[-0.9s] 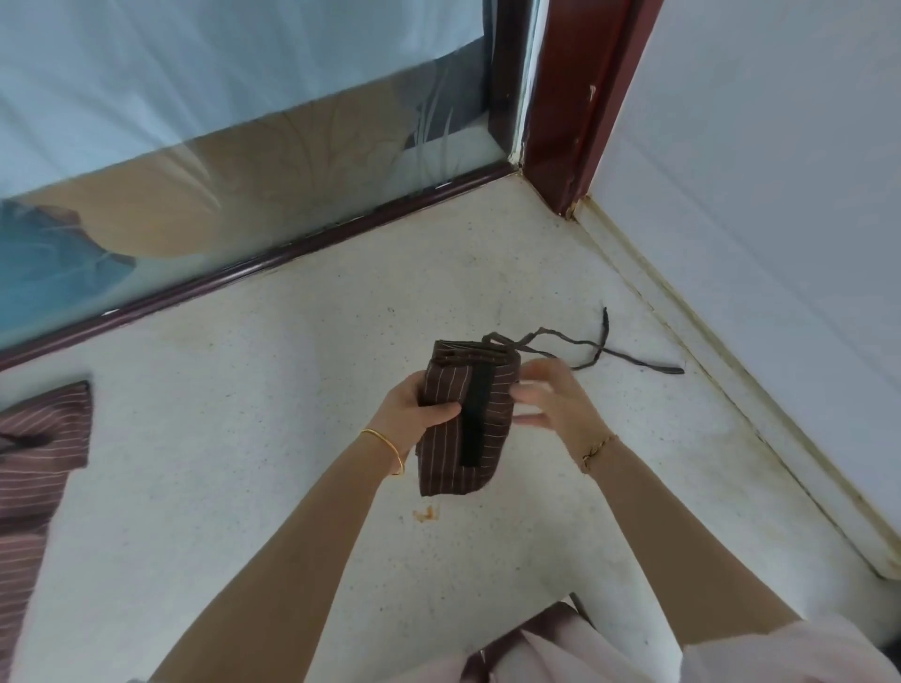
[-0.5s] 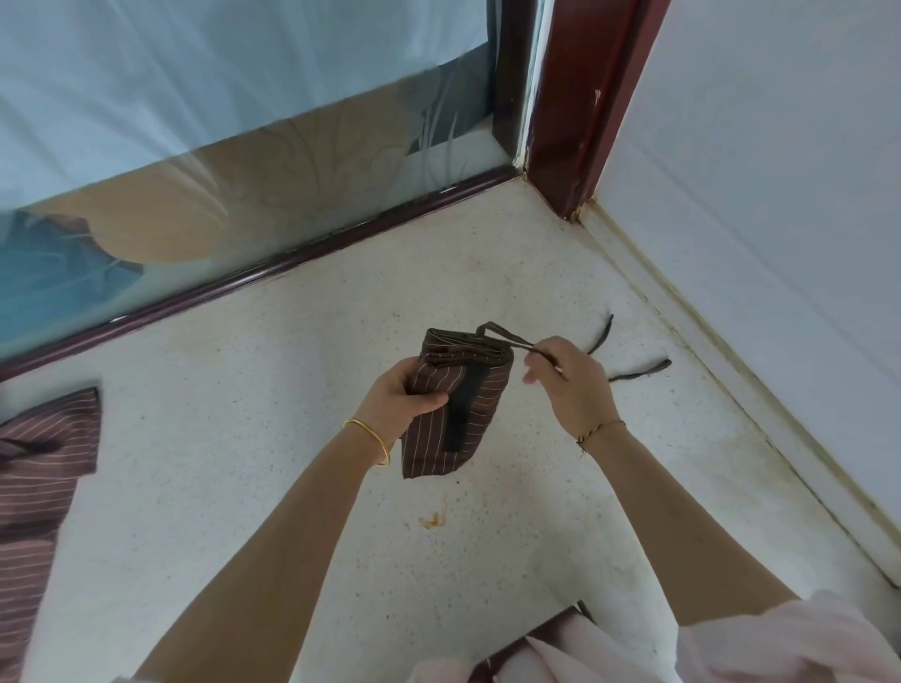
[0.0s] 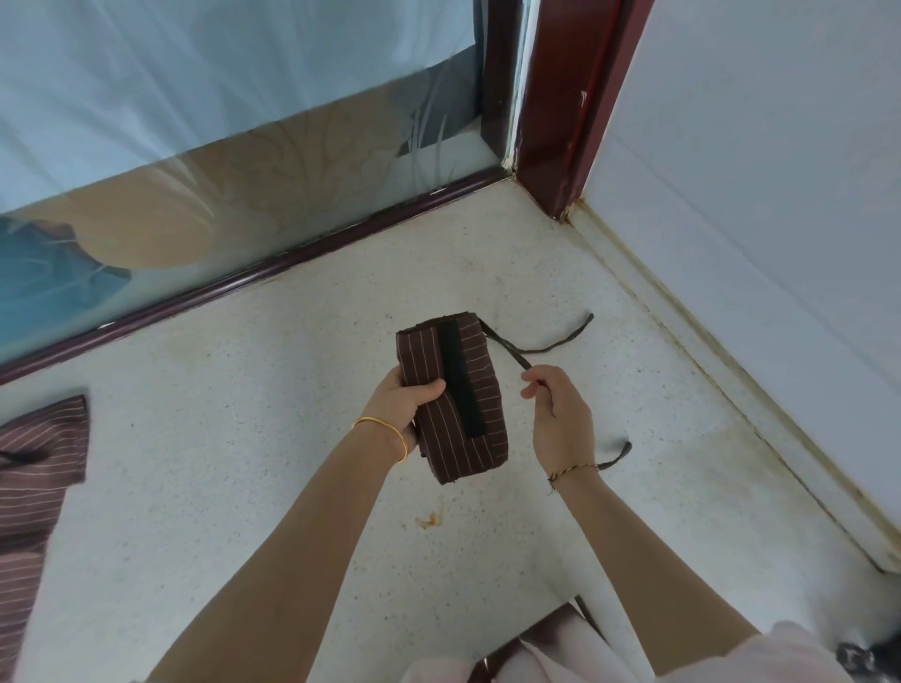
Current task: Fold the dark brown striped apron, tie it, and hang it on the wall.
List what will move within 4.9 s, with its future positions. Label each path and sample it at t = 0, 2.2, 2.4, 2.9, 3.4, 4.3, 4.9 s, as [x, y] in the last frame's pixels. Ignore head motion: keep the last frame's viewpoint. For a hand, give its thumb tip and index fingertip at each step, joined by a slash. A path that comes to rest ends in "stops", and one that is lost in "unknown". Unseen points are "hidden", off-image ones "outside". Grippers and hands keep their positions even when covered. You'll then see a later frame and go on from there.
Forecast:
dark brown striped apron: [453, 397] [568, 358] [556, 361] [546, 374] [522, 378] [506, 396] [493, 431]
left hand: [447, 385]/[434, 364] [516, 352]/[517, 358] [509, 354]/[510, 354] [507, 365]/[506, 362] [483, 362]/[490, 373] [494, 403]/[478, 395] [505, 406]/[490, 422]
right hand: [543, 382]/[525, 372] [592, 395]/[564, 356] [572, 389]/[526, 374] [560, 357]/[515, 343] [540, 375]/[510, 379] [492, 394]/[508, 393] [488, 418]/[497, 393]

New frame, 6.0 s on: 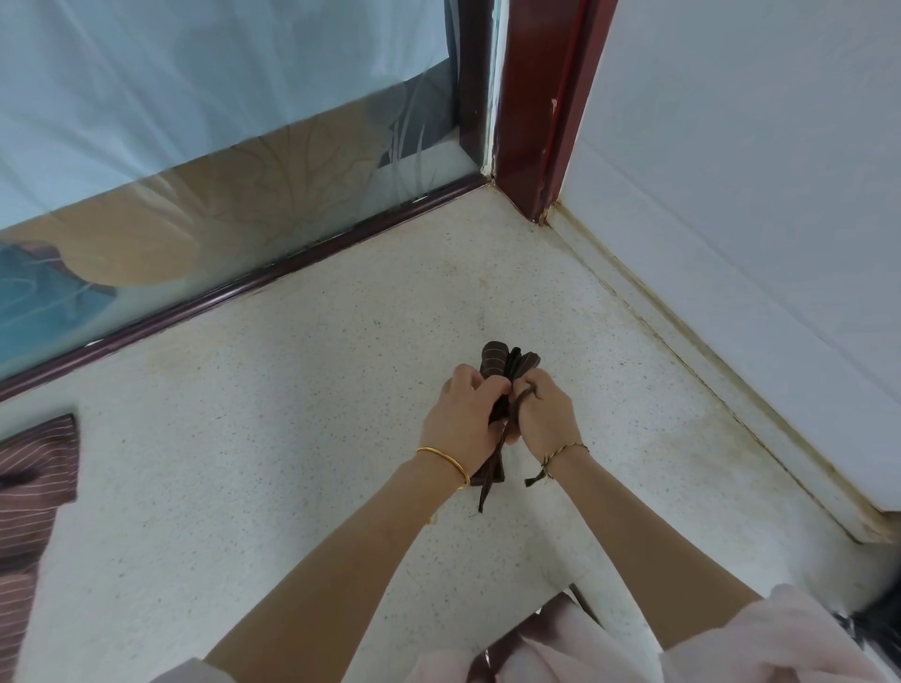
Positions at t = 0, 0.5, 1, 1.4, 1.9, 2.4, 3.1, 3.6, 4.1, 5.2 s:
dark brown striped apron: [501, 408] [506, 404] [493, 416] [495, 413] [488, 418] [477, 456] [479, 449] [482, 450] [484, 447] [477, 435]
left hand: [500, 415]/[504, 387] [501, 404]/[492, 409] [450, 389]/[465, 409] [459, 374]/[474, 395] [469, 377]/[491, 368] [479, 424]/[488, 422] [500, 414]/[497, 399] [489, 391]/[498, 417] [502, 421]/[510, 406] [505, 403]/[503, 411]
right hand: [522, 380]/[512, 393] [525, 393]/[512, 391] [520, 416]/[512, 421] [502, 408]/[497, 405] [499, 400]/[495, 407] [488, 407]/[484, 408] [506, 413]/[497, 414] [517, 407]/[508, 393] [521, 415]/[515, 417] [525, 420]/[522, 434]

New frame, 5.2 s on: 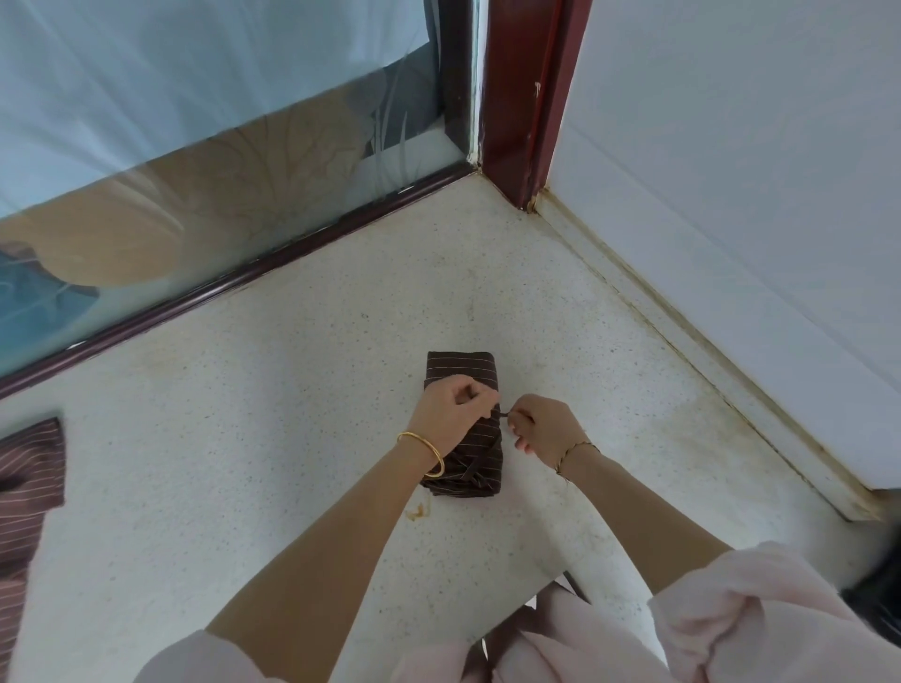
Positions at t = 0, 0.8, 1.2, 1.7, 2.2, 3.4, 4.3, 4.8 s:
dark brown striped apron: [467, 427] [468, 418] [477, 418] [479, 427] [488, 428] [481, 430] [488, 426] [482, 397]
left hand: [494, 393]/[492, 401] [496, 400]/[491, 400] [495, 402]/[489, 398] [487, 413]/[499, 402] [490, 404]/[497, 395] [489, 412]/[481, 414] [504, 487]/[486, 460] [490, 348]/[486, 353]
right hand: [515, 410]/[513, 424] [495, 408]/[486, 396] [505, 406]/[503, 407] [500, 412]/[493, 400] [499, 410]/[499, 426] [503, 417]/[496, 414] [529, 439]/[523, 418] [573, 401]/[554, 372]

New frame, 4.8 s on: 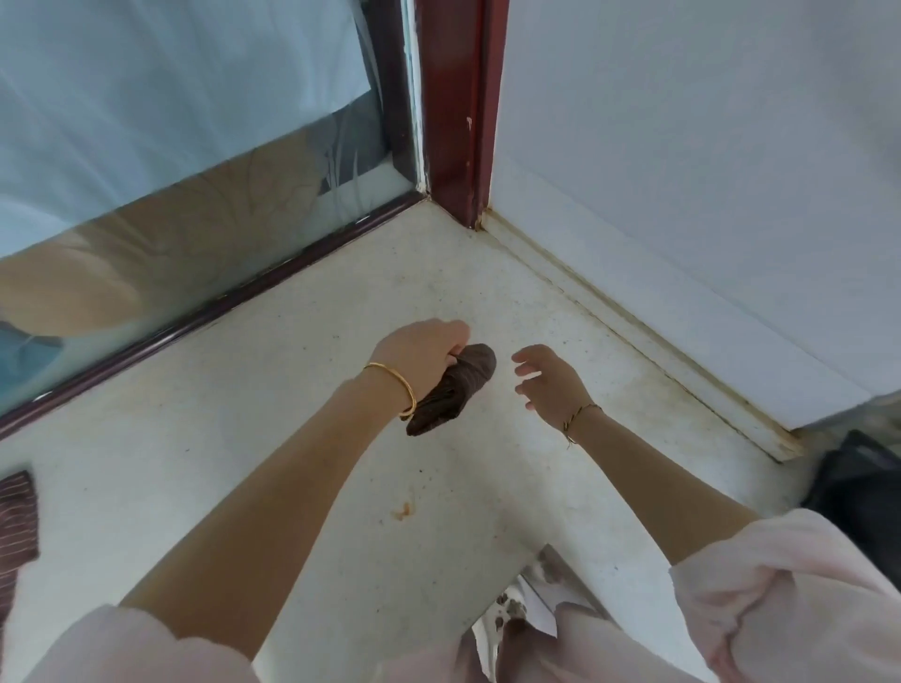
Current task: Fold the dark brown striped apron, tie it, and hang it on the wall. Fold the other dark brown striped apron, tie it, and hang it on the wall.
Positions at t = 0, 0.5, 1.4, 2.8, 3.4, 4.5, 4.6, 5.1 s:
dark brown striped apron: [450, 389] [568, 143] hidden hidden hidden hidden hidden hidden
dark brown striped apron: [14, 528] [14, 528] [14, 528] [14, 528] [14, 528] [14, 528] [14, 528] outside
left hand: [453, 343]/[449, 347] [635, 1]/outside unknown
right hand: [532, 386]/[513, 362] [591, 188]/[602, 135] unknown

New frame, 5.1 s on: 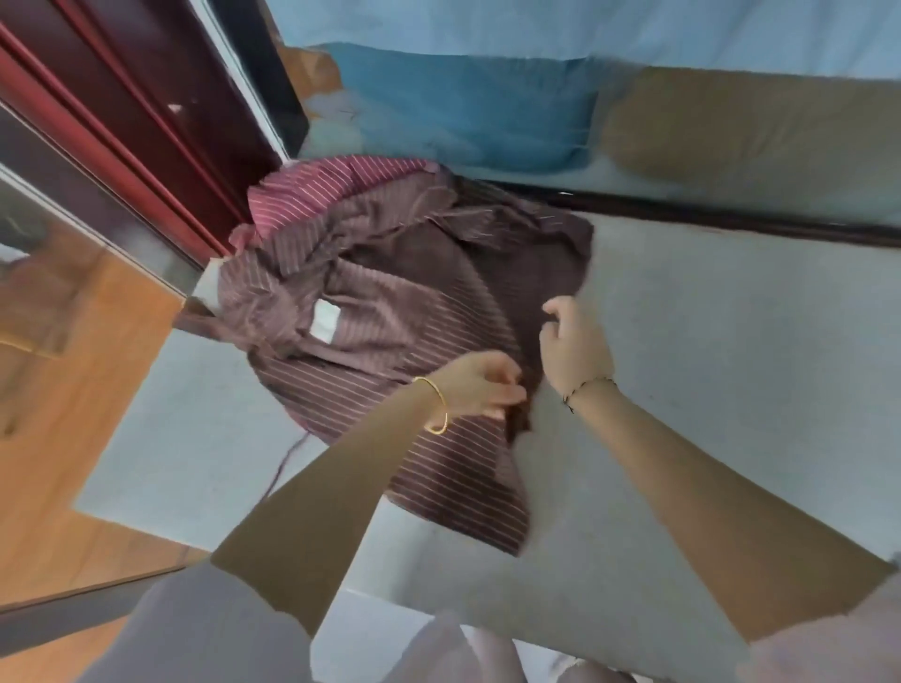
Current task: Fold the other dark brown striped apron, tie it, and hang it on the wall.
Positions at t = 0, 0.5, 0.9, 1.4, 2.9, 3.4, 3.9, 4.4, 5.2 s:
dark brown striped apron: [415, 338] [469, 388] [398, 349] [403, 332] outside outside outside outside outside
red striped apron: [324, 187] [382, 226] [326, 188] [334, 191] stops
left hand: [523, 392]/[525, 386] [375, 337]/[342, 275] [307, 254]/[301, 257] [452, 213]/[444, 192] outside outside outside/[760, 682] outside outside
right hand: [552, 322]/[546, 302] [471, 434]/[473, 378] [392, 373]/[388, 326] [518, 137]/[496, 124] outside outside outside outside outside

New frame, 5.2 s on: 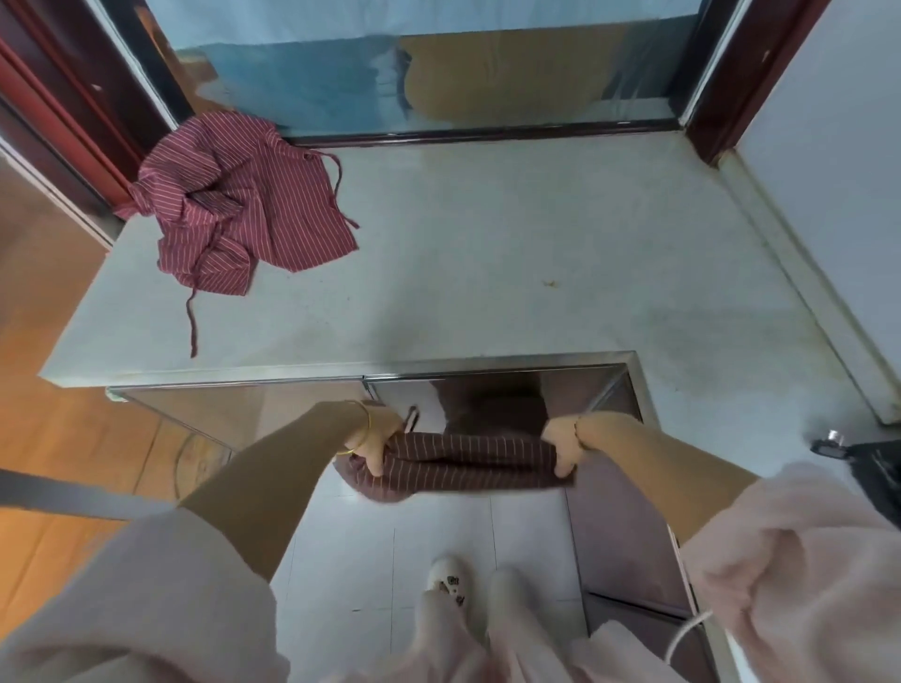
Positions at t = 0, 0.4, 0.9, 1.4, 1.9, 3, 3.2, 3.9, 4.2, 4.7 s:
dark brown striped apron: [462, 459] [471, 465] [453, 463] [423, 400] outside [563, 268] [544, 266] [537, 235] [526, 237] [524, 239]
left hand: [376, 461]/[382, 445] [380, 440]/[391, 427] [349, 431]/[354, 427] [346, 334]/[343, 334] outside [499, 199]/[495, 189] [480, 189]/[479, 186] [522, 211]/[504, 195] [506, 179]/[494, 162] [545, 230]/[538, 209]
right hand: [558, 453]/[551, 453] [557, 451]/[551, 450] [557, 421]/[546, 416] [518, 338]/[523, 337] outside [579, 181]/[575, 179] [569, 172]/[575, 170] [563, 203]/[564, 191] [556, 214]/[552, 199] [691, 208]/[682, 205]

